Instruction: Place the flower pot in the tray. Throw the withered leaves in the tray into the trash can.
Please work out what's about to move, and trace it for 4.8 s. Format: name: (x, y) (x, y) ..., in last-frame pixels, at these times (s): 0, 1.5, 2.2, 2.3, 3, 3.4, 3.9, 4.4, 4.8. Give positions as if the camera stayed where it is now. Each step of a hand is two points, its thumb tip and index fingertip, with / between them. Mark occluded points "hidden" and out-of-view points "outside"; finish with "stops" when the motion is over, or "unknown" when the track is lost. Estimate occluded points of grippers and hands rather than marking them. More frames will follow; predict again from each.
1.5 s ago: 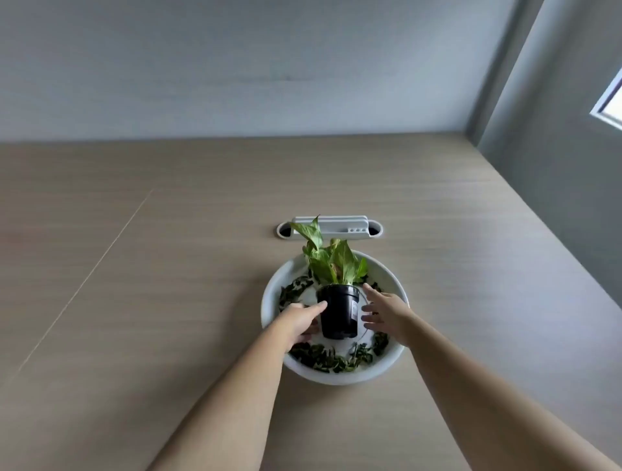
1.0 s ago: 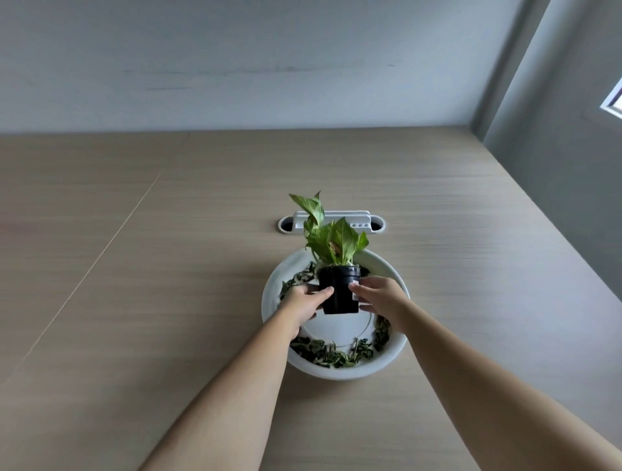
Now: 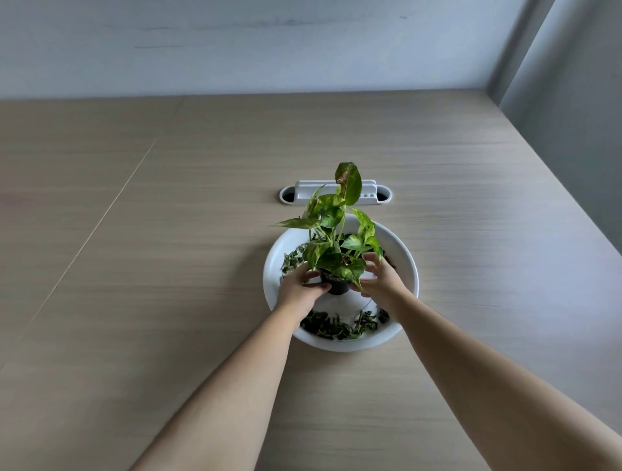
bunch of withered leaves: (320, 324) (325, 306) outside outside outside hidden hidden hidden hidden
bunch of withered leaves: (368, 320) (367, 316) outside outside outside hidden hidden hidden hidden
left hand: (327, 285)/(323, 267) (326, 307)/(326, 302) outside outside outside outside outside (428, 353)/(428, 346) (341, 337)/(338, 313)
right hand: (350, 285)/(356, 260) (363, 311)/(358, 306) outside outside outside outside outside (527, 373)/(511, 377) (364, 320)/(355, 309)

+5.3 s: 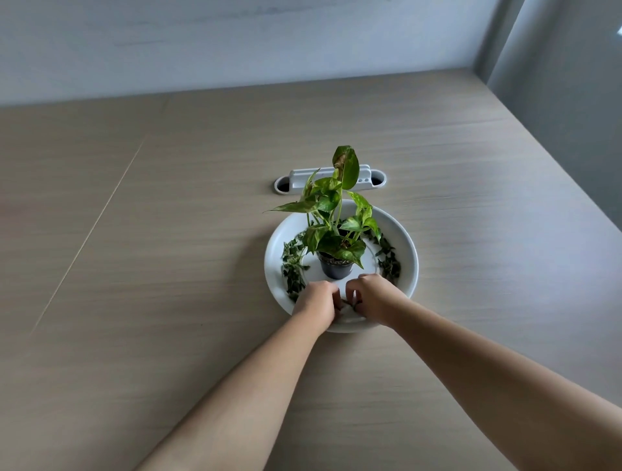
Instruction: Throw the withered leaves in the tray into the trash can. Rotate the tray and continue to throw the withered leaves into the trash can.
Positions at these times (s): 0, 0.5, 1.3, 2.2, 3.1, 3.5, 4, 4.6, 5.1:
bunch of withered leaves: (339, 306) (304, 303) (300, 302) (404, 310) outside hidden hidden hidden hidden
bunch of withered leaves: (353, 305) (361, 302) (355, 315) (475, 309) outside hidden hidden hidden hidden
left hand: (324, 305)/(337, 308) (319, 294)/(320, 292) (311, 291)/(309, 287) (405, 310)/(409, 307) outside outside outside (464, 347)/(459, 345) (308, 328)/(305, 309)
right hand: (363, 305)/(351, 302) (367, 295)/(357, 298) (368, 309)/(350, 316) (482, 311)/(470, 310) outside outside outside (567, 363)/(544, 360) (366, 333)/(358, 320)

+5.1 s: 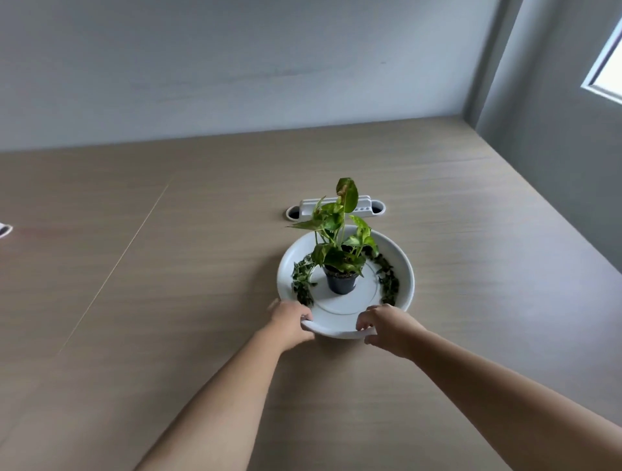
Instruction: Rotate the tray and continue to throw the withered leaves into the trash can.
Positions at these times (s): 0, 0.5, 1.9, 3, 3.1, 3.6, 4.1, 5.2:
bunch of withered leaves: (302, 289) (321, 308) (339, 310) (360, 303) (391, 308) outside outside hidden
bunch of withered leaves: hidden (335, 320) (356, 313) (403, 298) (440, 306) outside outside hidden
left hand: (314, 334)/(312, 318) (311, 322)/(314, 309) (336, 313)/(339, 298) (354, 303)/(362, 303) (385, 310)/(393, 310) outside outside outside
right hand: (366, 338)/(359, 327) (393, 323)/(374, 314) (360, 309)/(362, 298) (412, 300)/(400, 299) (452, 311)/(438, 309) outside outside outside

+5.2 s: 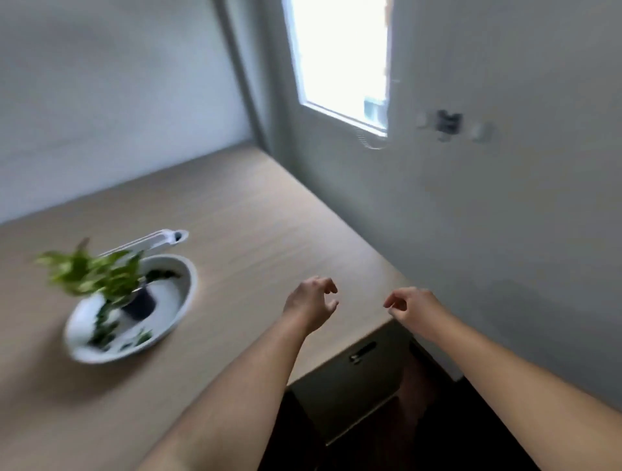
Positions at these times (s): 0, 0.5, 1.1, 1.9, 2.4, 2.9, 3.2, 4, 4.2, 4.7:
small bunch of withered leaves: (126, 346) (115, 345) (104, 345) (115, 337) (108, 339) (109, 340) (90, 337) (97, 335) (98, 335) (102, 334)
small bunch of withered leaves: (143, 337) (143, 337) (144, 339) (156, 329) (161, 336) hidden hidden hidden hidden hidden
left hand: (339, 298)/(337, 291) (110, 355)/(112, 352) (124, 349)/(127, 344) (120, 340)/(135, 335) (142, 347)/(138, 340) (127, 345)/(138, 343) (116, 341)/(119, 338) (150, 344)/(138, 343) (135, 347)/(137, 345) (125, 336)/(128, 336)
right hand: (391, 310)/(385, 309) (181, 321)/(175, 324) (146, 335)/(137, 334) (155, 324)/(155, 326) (162, 327)/(162, 325) (160, 321)/(154, 324) (165, 317)/(156, 324) (163, 327)/(167, 319) (165, 315)/(165, 317) (169, 306)/(171, 308)

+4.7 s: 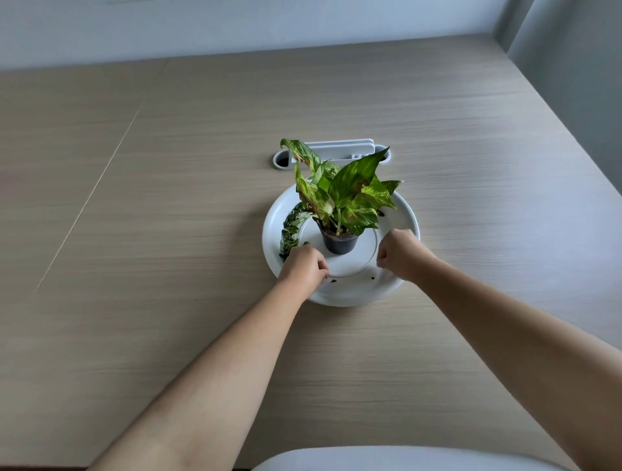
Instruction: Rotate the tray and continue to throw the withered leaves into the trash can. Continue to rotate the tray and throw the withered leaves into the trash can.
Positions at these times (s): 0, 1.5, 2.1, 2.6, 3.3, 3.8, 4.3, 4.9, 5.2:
small bunch of withered leaves: (326, 274) (336, 266) outside hidden hidden hidden hidden hidden hidden
left hand: (325, 271)/(325, 271) (335, 270)/(335, 270) outside outside outside outside (430, 329)/(435, 314) (301, 294)/(308, 283) (322, 302)/(323, 279)
right hand: (383, 261)/(381, 262) (391, 264)/(386, 267) outside outside outside outside (589, 349)/(577, 352) (366, 307)/(355, 295) (379, 298)/(366, 278)

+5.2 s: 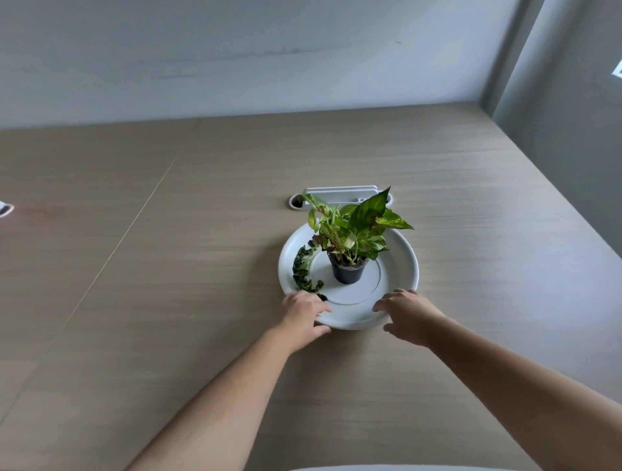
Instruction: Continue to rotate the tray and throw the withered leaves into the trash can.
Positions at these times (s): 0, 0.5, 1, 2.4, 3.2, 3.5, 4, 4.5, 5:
bunch of withered leaves: (304, 280) (319, 300) (329, 309) (327, 298) outside outside hidden hidden hidden
bunch of withered leaves: (318, 290) (341, 311) (355, 311) (373, 301) outside outside hidden hidden hidden
left hand: (332, 325)/(332, 305) (336, 332)/(336, 309) (328, 325)/(322, 314) (322, 295)/(325, 296) outside outside outside outside (353, 344)/(353, 339)
right hand: (383, 323)/(371, 305) (398, 306)/(379, 295) (397, 311)/(375, 309) (377, 298)/(369, 296) outside outside outside outside (429, 341)/(416, 339)

